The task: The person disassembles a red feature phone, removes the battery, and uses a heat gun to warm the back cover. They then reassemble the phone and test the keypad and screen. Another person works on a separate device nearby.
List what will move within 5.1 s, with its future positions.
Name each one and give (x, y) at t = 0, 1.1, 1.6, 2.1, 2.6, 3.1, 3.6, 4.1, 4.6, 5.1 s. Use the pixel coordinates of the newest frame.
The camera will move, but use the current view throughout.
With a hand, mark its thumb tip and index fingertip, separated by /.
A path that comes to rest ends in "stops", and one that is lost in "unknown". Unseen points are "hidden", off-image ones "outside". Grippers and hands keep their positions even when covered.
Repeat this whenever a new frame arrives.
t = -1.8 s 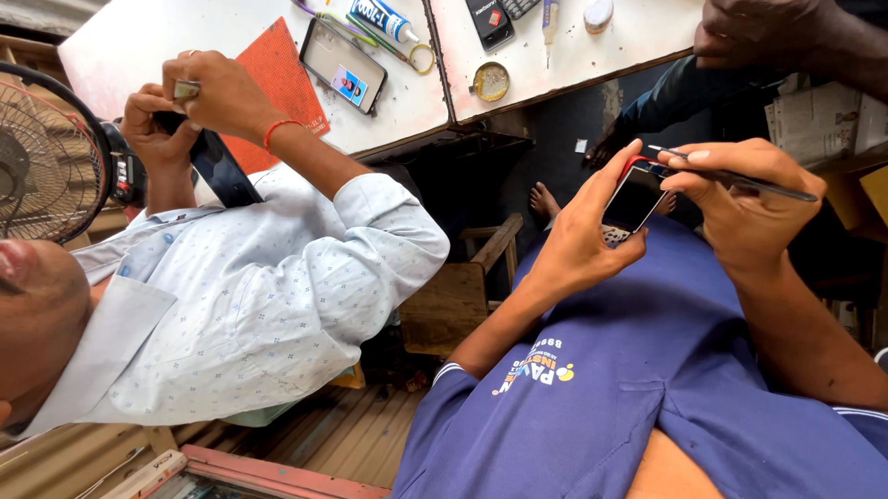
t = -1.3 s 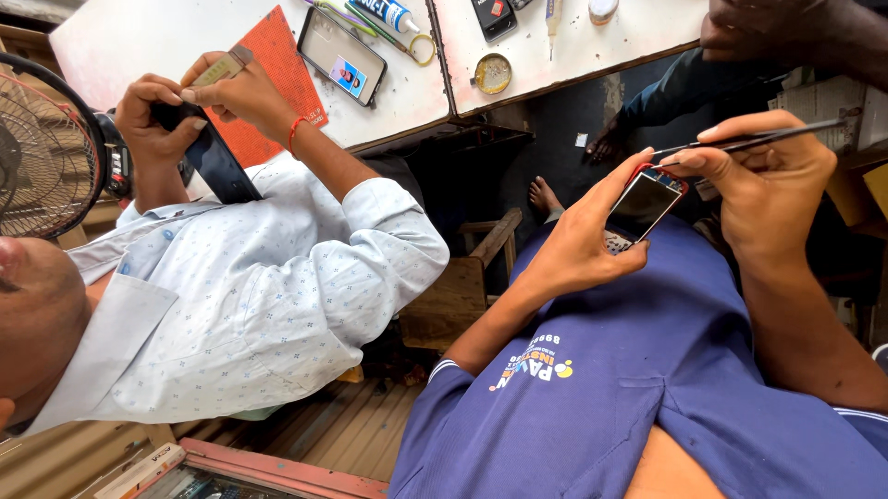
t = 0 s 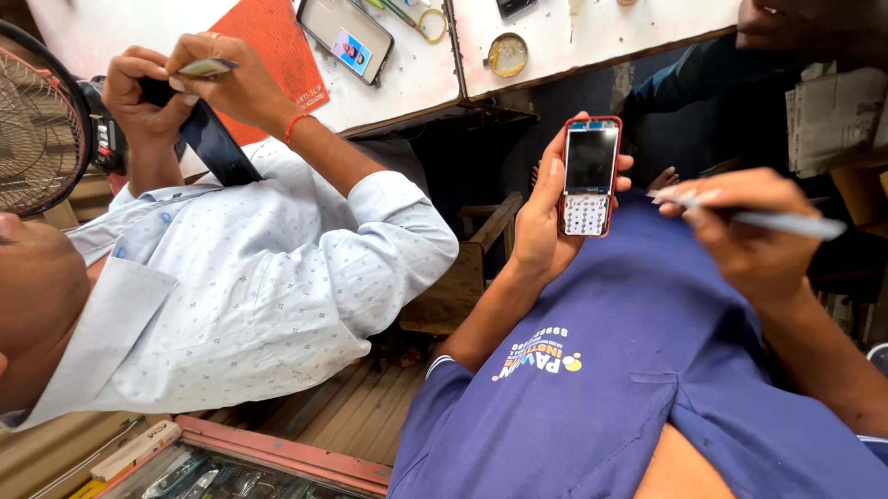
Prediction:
red feature phone: (590, 176) (594, 159) (575, 141) (580, 144) (585, 149) (584, 157) (603, 158) (656, 209) (611, 153) (620, 152)
metal tweezers: (749, 216) (699, 164) (719, 220) (715, 216) (716, 227) (752, 207) (725, 160) (747, 126) (706, 145) (669, 163)
left hand: (548, 155)/(580, 121) (548, 142)/(580, 113) (539, 146)/(538, 92) (550, 156)/(538, 92) (563, 164)/(540, 93) (566, 184)/(532, 99) (621, 197)/(538, 115) (610, 184)/(637, 177) (581, 153)/(581, 132) (586, 158)/(583, 139)
right hand: (691, 204)/(706, 194) (671, 179)/(666, 167) (666, 212)/(681, 194) (663, 210)/(677, 192) (660, 212)/(679, 200) (707, 202)/(726, 187) (679, 174)/(671, 128) (687, 158)/(673, 143) (641, 173)/(662, 136) (623, 192)/(660, 137)

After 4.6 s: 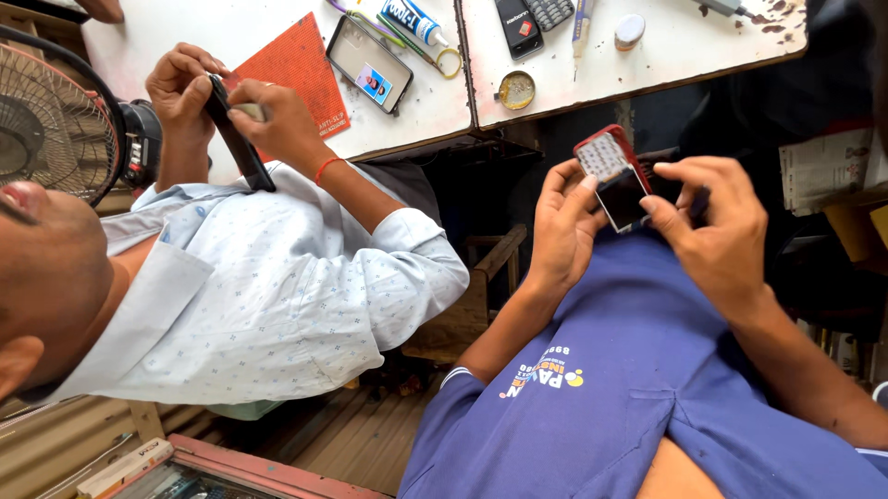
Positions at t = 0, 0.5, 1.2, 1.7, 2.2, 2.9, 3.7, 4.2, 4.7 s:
red feature phone: (615, 180) (624, 179) (647, 192) (644, 196) (642, 202) (640, 204) (643, 214) (680, 240) (678, 244)
metal tweezers: (704, 175) (670, 191) hidden hidden hidden hidden hidden (728, 245) (731, 282)
left hand: (586, 180)/(587, 161) (592, 185)/(589, 167) (615, 205)/(599, 142) (608, 183)/(615, 144) (613, 182)/(618, 151) (614, 183)/(623, 156) (617, 192)/(633, 163) (664, 245)/(683, 218) (683, 275)/(681, 249)
right hand: (643, 199)/(663, 165) (626, 217)/(661, 167) (655, 234)/(682, 184) (650, 236)/(661, 192) (644, 240)/(655, 198) (641, 245)/(658, 200) (681, 222)/(689, 191) (677, 238)/(698, 216) (684, 241)/(699, 233)

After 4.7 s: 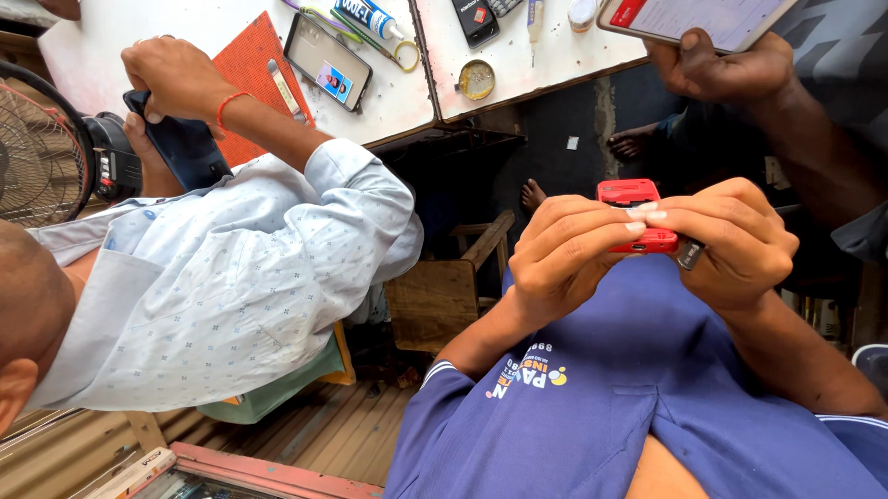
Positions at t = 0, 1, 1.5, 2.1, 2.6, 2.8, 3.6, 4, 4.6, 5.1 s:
red feature phone: (635, 218) (623, 228) (610, 218) (608, 218) (604, 211) (606, 204) (620, 215) (633, 174) (626, 173) (598, 185)
metal tweezers: (690, 252) (672, 257) (660, 212) hidden hidden hidden hidden (725, 141) (704, 157) (672, 182)
left hand: (641, 249)/(634, 222) (632, 255)/(617, 231) (603, 210)/(601, 187) (603, 204)/(599, 184) (601, 198)/(594, 181) (606, 200)/(596, 180) (630, 236)/(615, 220) (587, 191)/(589, 146) (558, 179)/(563, 148) (546, 175)/(554, 151)
right hand: (643, 215)/(655, 206) (642, 226)/(648, 206) (629, 222)/(635, 191) (621, 212)/(628, 186) (619, 208)/(623, 179) (625, 209)/(626, 181) (634, 226)/(655, 214) (681, 170)/(698, 156) (667, 170)/(678, 162) (645, 196)/(648, 181)

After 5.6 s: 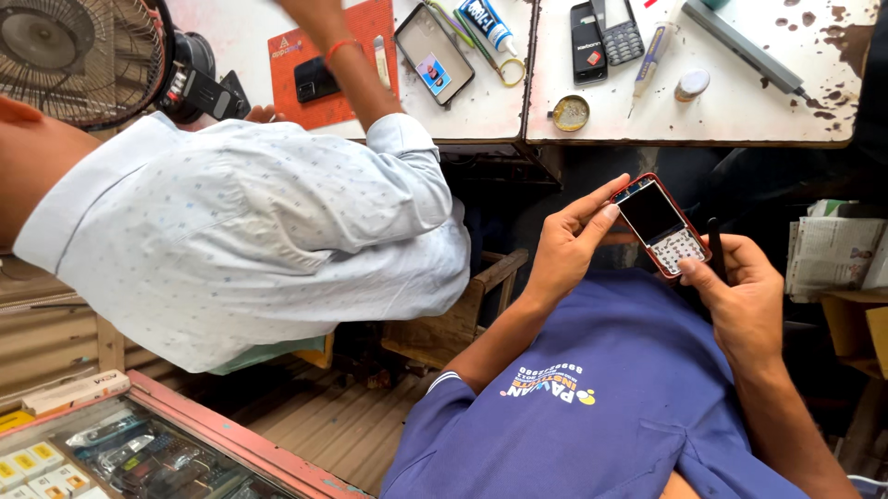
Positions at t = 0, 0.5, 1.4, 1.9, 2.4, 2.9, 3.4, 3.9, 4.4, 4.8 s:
red feature phone: (660, 226) (656, 225) (620, 207) (563, 213) (546, 220) (522, 213) (526, 203) (512, 179) (503, 178) (432, 208)
metal tweezers: (716, 252) (714, 250) (667, 174) (643, 135) (574, 68) (543, 52) stops
black phone front cover with keypad: (617, 26) (617, 26) (617, 26) (617, 26) (617, 26) outside outside (578, 155) (538, 235) (460, 245)
green and purple toothbrush: (447, 18) (447, 18) (447, 18) (447, 18) (447, 18) (447, 18) (447, 18) (447, 18) (442, 5) outside
left hand: (614, 209)/(627, 177) (610, 205)/(625, 184) (598, 199)/(586, 167) (568, 202)/(552, 169) (562, 210)/(538, 180) (514, 195)/(510, 177) (515, 192)/(509, 164) (528, 179)/(504, 133) (509, 259)/(535, 149) (449, 267)/(461, 185)
right hand: (685, 261)/(695, 242) (684, 257)/(692, 242) (647, 250)/(655, 232) (648, 157)/(647, 126) (587, 85)/(581, 63) (619, 21)/outside (617, 9)/outside (599, 193)/(582, 146) (612, 287)/(610, 237) (584, 184)/(591, 178)

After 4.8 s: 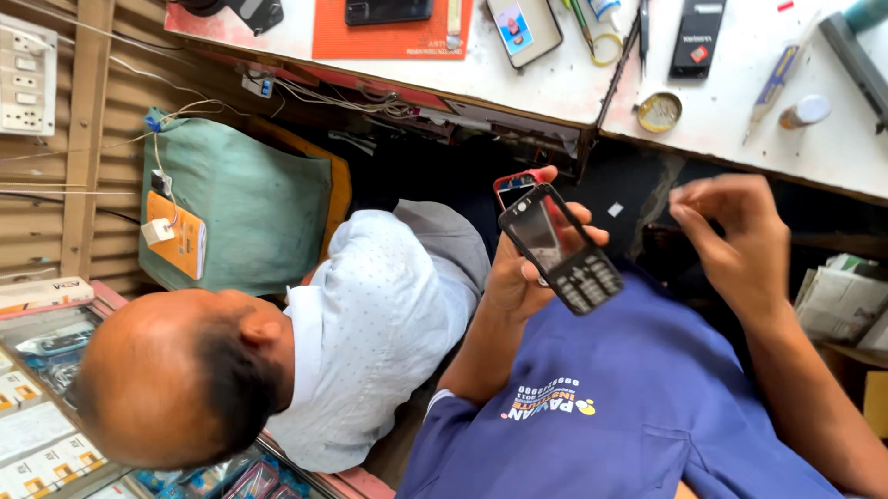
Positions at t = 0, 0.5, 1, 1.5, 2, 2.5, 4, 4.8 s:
red feature phone: (519, 197) (506, 206) (481, 169) (586, 194) (612, 203) (614, 206) (625, 247) (627, 253)
black phone front cover with keypad: (561, 249) (539, 211) (508, 173) (640, 201) (672, 210) (677, 215) (688, 264) (685, 268)
green and purple toothbrush: outside outside (596, 54) (679, 271) (724, 282) (769, 278) hidden hidden
left hand: (531, 269)/(552, 177) (528, 231)/(525, 170) (496, 184)/(500, 136) (612, 210)/(615, 162) (638, 213)/(644, 168) (636, 212)/(646, 170) (649, 264)/(651, 220) (654, 266)/(658, 229)
right hand: (686, 205)/(692, 199) outside (627, 78)/(619, 53) (696, 264)/(696, 244) (711, 288)/(709, 267) (731, 294)/(739, 277) (398, 34)/(402, 15) (371, 28)/(368, 12)

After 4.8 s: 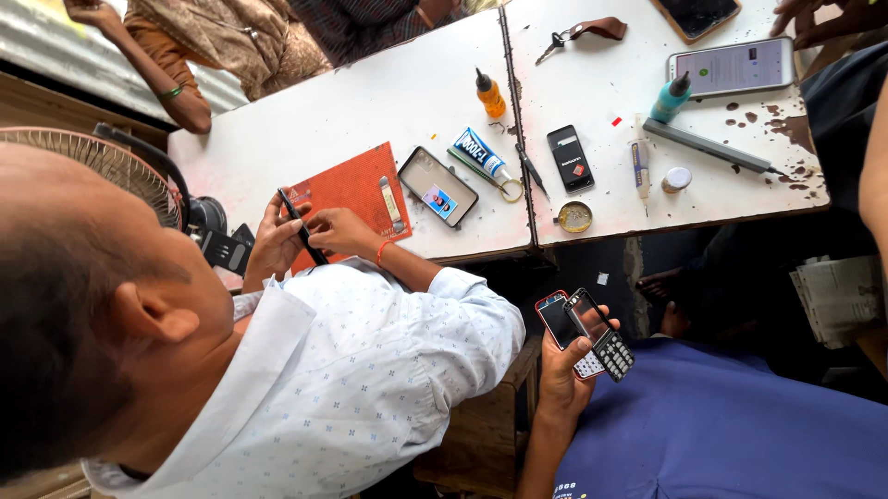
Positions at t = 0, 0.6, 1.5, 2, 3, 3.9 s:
red feature phone: (566, 334) (571, 346) (570, 349) (565, 330) (585, 310) (647, 329)
black phone front cover with keypad: (599, 335) (604, 345) (603, 347) (601, 320) outside (722, 238)
left hand: (588, 338)/(582, 303) (595, 350)/(586, 314) (595, 355)/(582, 317) (598, 340)/(571, 298) (549, 293)/(587, 271) (588, 320)/(648, 299)
right hand: (312, 239)/(308, 227) (296, 217)/(292, 211) (604, 169)/(600, 150) (621, 325)/(602, 308) outside (747, 249)/(715, 214)

